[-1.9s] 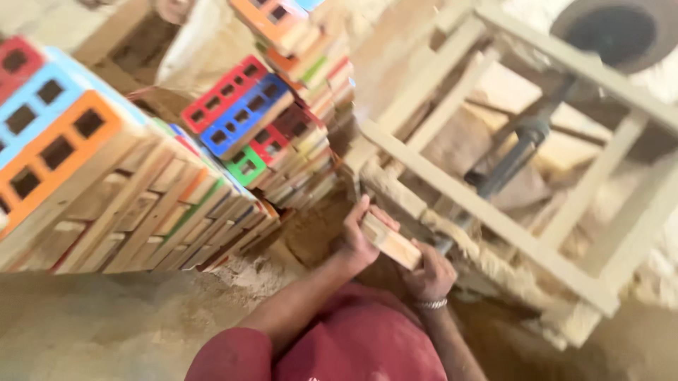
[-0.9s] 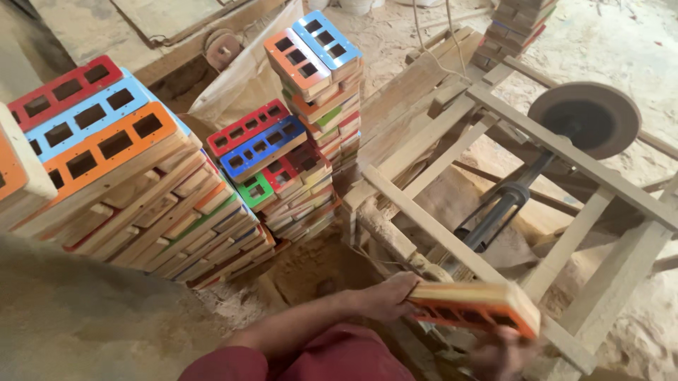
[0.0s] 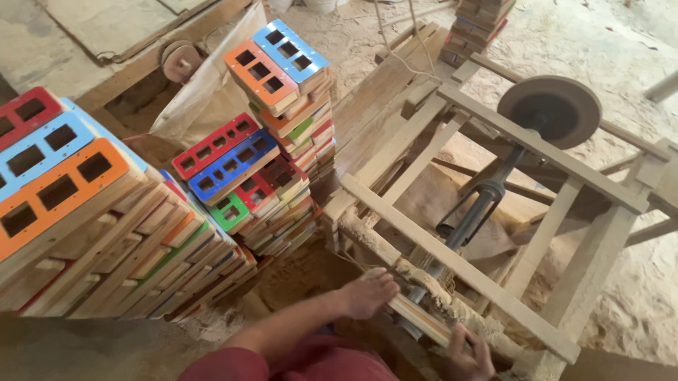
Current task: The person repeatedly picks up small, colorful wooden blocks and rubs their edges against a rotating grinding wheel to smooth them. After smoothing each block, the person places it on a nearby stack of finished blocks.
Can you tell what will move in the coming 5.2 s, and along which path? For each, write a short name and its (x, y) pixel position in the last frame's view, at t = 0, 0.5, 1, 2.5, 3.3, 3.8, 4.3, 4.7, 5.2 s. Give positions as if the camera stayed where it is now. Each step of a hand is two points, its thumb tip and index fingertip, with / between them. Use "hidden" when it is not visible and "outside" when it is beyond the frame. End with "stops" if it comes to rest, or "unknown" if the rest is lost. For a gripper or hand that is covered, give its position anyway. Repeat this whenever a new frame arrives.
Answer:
orange-faced wooden block: (424, 321) (379, 284) (403, 252) (384, 268) outside outside hidden hidden hidden
left hand: (382, 301)/(393, 292) (352, 280)/(355, 260) (344, 203)/(373, 210) (358, 245)/(373, 238) outside outside (463, 305)/(454, 317) (251, 184)/(239, 165) (28, 221)/outside
right hand: (462, 325)/(463, 329) (414, 285)/(416, 288) (455, 271)/(450, 276) (383, 281)/(396, 266) outside outside outside (481, 334)/(512, 336) (477, 308)/(501, 303)

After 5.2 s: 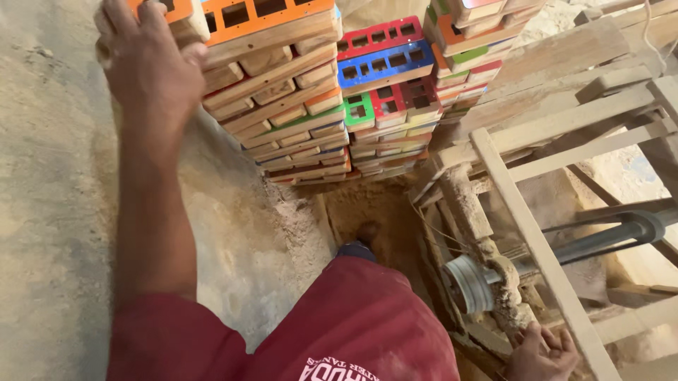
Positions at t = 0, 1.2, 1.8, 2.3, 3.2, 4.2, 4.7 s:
orange-faced wooden block: (164, 15) (524, 299) (516, 307) (503, 301) (478, 224) (466, 220) (535, 254)
left hand: (204, 47)/outside (501, 299)/(501, 269) (510, 245)/(501, 250) (489, 244)/(478, 242) (433, 154)/(442, 163) (439, 175)/(444, 197) (473, 252)/(488, 236)
right hand: (537, 323)/(564, 331) (522, 341)/(531, 324) (545, 332)/(551, 340) (531, 314)/(539, 326) (502, 256)/(497, 260) (447, 228)/(469, 225) (502, 253)/(522, 248)

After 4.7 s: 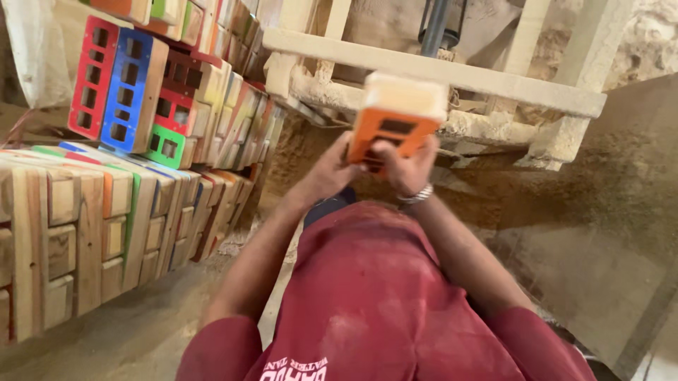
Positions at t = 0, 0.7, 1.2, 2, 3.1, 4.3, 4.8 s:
orange-faced wooden block: (394, 122) (426, 164) (357, 152) (375, 163) (338, 153) outside hidden
left hand: (365, 161)/(366, 129) (387, 169)/(386, 145) (326, 161)/(320, 140) (312, 121)/(335, 140) (295, 157)/(312, 147) (548, 238)/(545, 245) (496, 212)/(495, 217)
right hand: (378, 142)/(392, 115) (464, 144)/(472, 144) (386, 134)/(397, 126) (357, 169)/(376, 152) (349, 179)/(361, 158) outside outside

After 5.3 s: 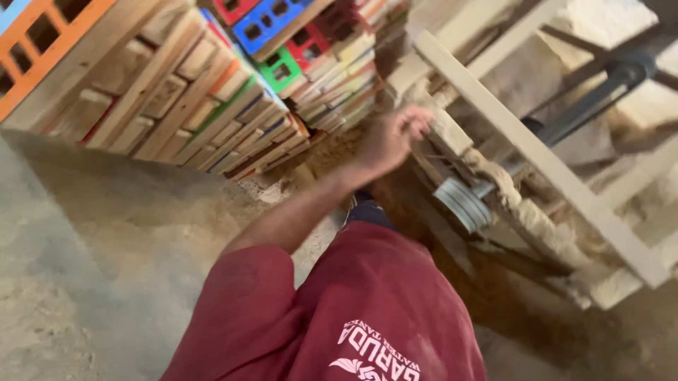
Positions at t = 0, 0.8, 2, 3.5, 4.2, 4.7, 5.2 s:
dark blue-faced wooden block: (273, 17) (295, 57) (480, 275) (428, 188) (421, 202) (414, 194) (496, 219)
left hand: (425, 120)/(430, 119) (309, 73)/(296, 49) (453, 239)/(495, 227) (397, 167)/(411, 140) (391, 147)/(395, 175) (406, 148)/(425, 157) (445, 227)/(465, 206)

